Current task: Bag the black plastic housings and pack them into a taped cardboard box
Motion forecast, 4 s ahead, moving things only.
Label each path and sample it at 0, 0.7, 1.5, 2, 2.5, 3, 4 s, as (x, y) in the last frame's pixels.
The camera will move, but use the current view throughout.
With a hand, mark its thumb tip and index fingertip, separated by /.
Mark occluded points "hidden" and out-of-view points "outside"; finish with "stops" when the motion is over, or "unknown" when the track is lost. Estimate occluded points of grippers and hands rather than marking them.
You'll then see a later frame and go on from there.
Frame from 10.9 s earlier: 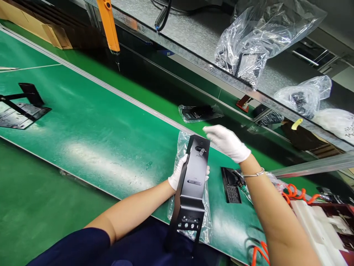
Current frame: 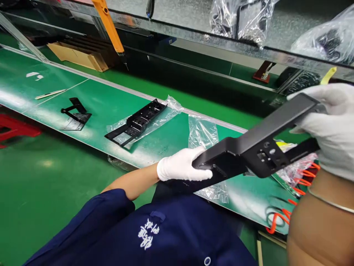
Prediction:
black plastic housing with window: (243, 151) (184, 110) (176, 99) (181, 99) (177, 98) (185, 112) hidden
left hand: (210, 174)/(203, 164) (192, 125)/(190, 123) (194, 125)/(188, 122) (196, 125)/(190, 122) (194, 125)/(189, 121) (185, 118)/(187, 120) unknown

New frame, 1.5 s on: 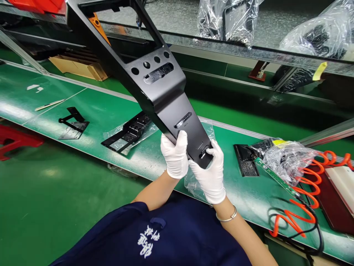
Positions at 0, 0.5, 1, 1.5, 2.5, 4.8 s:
black plastic housing with window: (169, 103) (174, 103) (170, 102) (179, 115) hidden (197, 148)
left hand: (184, 128)/(179, 126) (185, 128)/(181, 125) (184, 128)/(180, 124) (176, 122)/(180, 123) unknown
right hand: (190, 159)/(206, 150) (200, 152)/(207, 139) (198, 158)/(208, 148) (213, 158)/(215, 146) (221, 160)/(214, 156) (268, 152)/(262, 148)

